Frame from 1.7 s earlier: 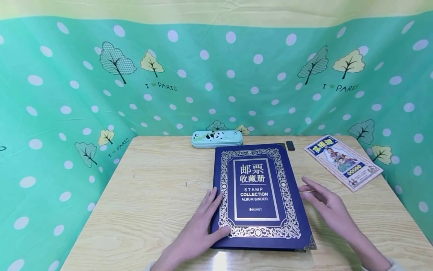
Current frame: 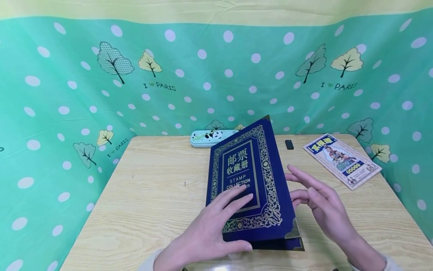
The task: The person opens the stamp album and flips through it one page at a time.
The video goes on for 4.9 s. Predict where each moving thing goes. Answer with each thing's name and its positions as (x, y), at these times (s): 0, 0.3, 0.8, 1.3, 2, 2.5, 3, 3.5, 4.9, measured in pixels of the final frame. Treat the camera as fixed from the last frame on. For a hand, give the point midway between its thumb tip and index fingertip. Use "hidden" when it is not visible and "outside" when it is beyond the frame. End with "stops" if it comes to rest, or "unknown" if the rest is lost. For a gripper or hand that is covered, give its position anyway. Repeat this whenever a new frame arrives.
navy blue stamp album: (249, 188) (246, 188) (243, 190) (243, 190) (239, 196) (233, 195) (217, 195) (213, 196) (214, 199)
left hand: (252, 222) (256, 217) (262, 218) (260, 219) (213, 208) (181, 203) (133, 203) (96, 210) (166, 206)
right hand: (299, 177) (297, 180) (289, 183) (282, 176) (269, 203) (275, 213) stops

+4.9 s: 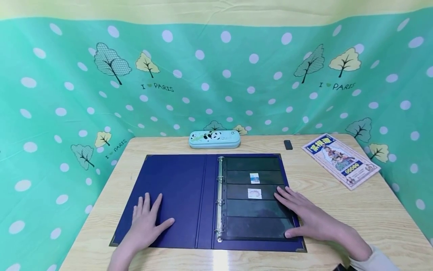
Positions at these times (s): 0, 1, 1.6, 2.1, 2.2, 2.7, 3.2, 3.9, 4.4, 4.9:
left hand: (165, 208) (212, 207) stops
right hand: (277, 215) (274, 188) (273, 173) (273, 175) (273, 176) (271, 177) (271, 177) (271, 170) (270, 173) (275, 167)

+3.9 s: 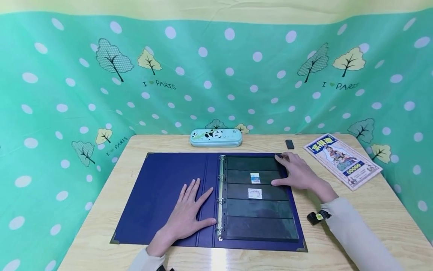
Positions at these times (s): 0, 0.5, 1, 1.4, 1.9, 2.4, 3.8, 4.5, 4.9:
right hand: (272, 169) (271, 172) (277, 167) (282, 174) (286, 185) (284, 185) (261, 188) (269, 182) (280, 172)

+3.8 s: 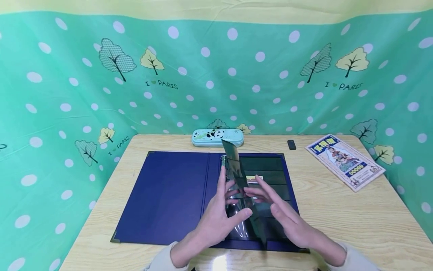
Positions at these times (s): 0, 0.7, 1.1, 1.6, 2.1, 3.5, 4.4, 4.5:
left hand: (234, 187) (228, 186) (214, 182) (198, 174) (180, 173) (164, 172) (152, 178) (152, 180)
right hand: (263, 189) (271, 182) (282, 173) (279, 172) (275, 182) (273, 192) unknown

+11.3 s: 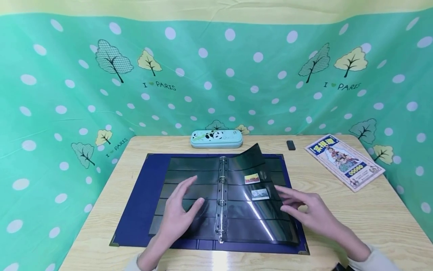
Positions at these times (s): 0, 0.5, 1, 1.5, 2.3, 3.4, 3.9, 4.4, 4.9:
left hand: (197, 189) (221, 196) (221, 195) (220, 195) (196, 183) (173, 173) (168, 171) (162, 172) (153, 174)
right hand: (277, 199) (261, 209) (253, 211) (254, 205) (271, 188) (274, 201) unknown

